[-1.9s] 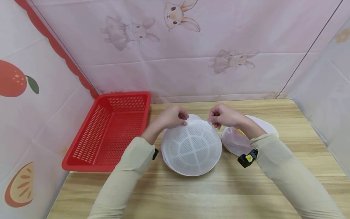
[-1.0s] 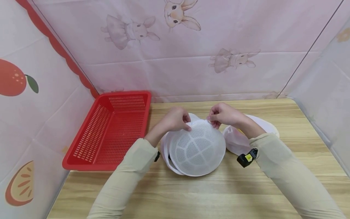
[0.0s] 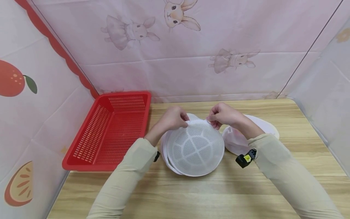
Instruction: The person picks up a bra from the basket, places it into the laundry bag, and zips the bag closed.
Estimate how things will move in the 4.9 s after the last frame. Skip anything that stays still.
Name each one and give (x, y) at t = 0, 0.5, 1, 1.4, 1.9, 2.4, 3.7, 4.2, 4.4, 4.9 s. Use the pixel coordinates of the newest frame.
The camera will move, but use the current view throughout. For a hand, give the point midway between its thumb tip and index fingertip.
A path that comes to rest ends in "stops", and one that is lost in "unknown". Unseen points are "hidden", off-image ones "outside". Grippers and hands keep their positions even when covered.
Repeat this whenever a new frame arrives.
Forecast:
round white mesh laundry bag: (194, 147) (192, 143) (193, 142) (196, 140) (196, 140) (196, 140) (200, 138) stops
left hand: (185, 124) (178, 120) (174, 121) (178, 118) (188, 114) (188, 114) (182, 114) (191, 111) stops
right hand: (206, 121) (215, 120) (215, 118) (216, 115) (213, 112) (212, 112) (218, 112) (214, 107) (215, 107) (213, 110)

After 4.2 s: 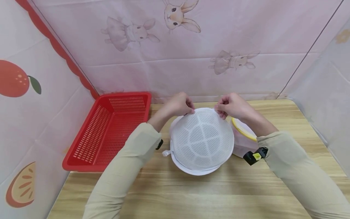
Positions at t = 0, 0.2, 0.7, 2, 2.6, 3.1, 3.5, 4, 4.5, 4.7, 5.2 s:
round white mesh laundry bag: (202, 141) (203, 141) (201, 142) (200, 138) (200, 141) (197, 138) (200, 140) (199, 143) (200, 145) (198, 144) (195, 141)
left hand: (191, 113) (191, 112) (188, 112) (184, 112) (185, 118) (176, 117) (176, 120) (189, 117) (190, 118) (186, 117) (171, 120)
right hand: (214, 110) (215, 109) (213, 112) (212, 109) (209, 112) (218, 114) (218, 115) (212, 114) (210, 115) (212, 115) (217, 118)

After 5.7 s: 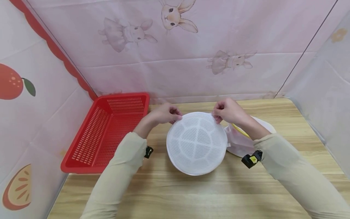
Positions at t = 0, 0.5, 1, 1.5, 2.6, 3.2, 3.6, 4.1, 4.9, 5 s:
round white mesh laundry bag: (197, 143) (199, 144) (197, 144) (196, 142) (202, 141) (199, 139) (198, 138) (197, 138) stops
left hand: (179, 118) (185, 118) (182, 117) (179, 117) (186, 115) (181, 114) (179, 114) stops
right hand: (210, 114) (207, 112) (212, 114) (212, 113) (212, 111) (216, 112) stops

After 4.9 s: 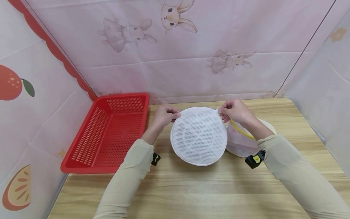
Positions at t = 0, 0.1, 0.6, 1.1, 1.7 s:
right hand: (217, 111) (217, 112) (218, 120) (218, 126) (219, 126)

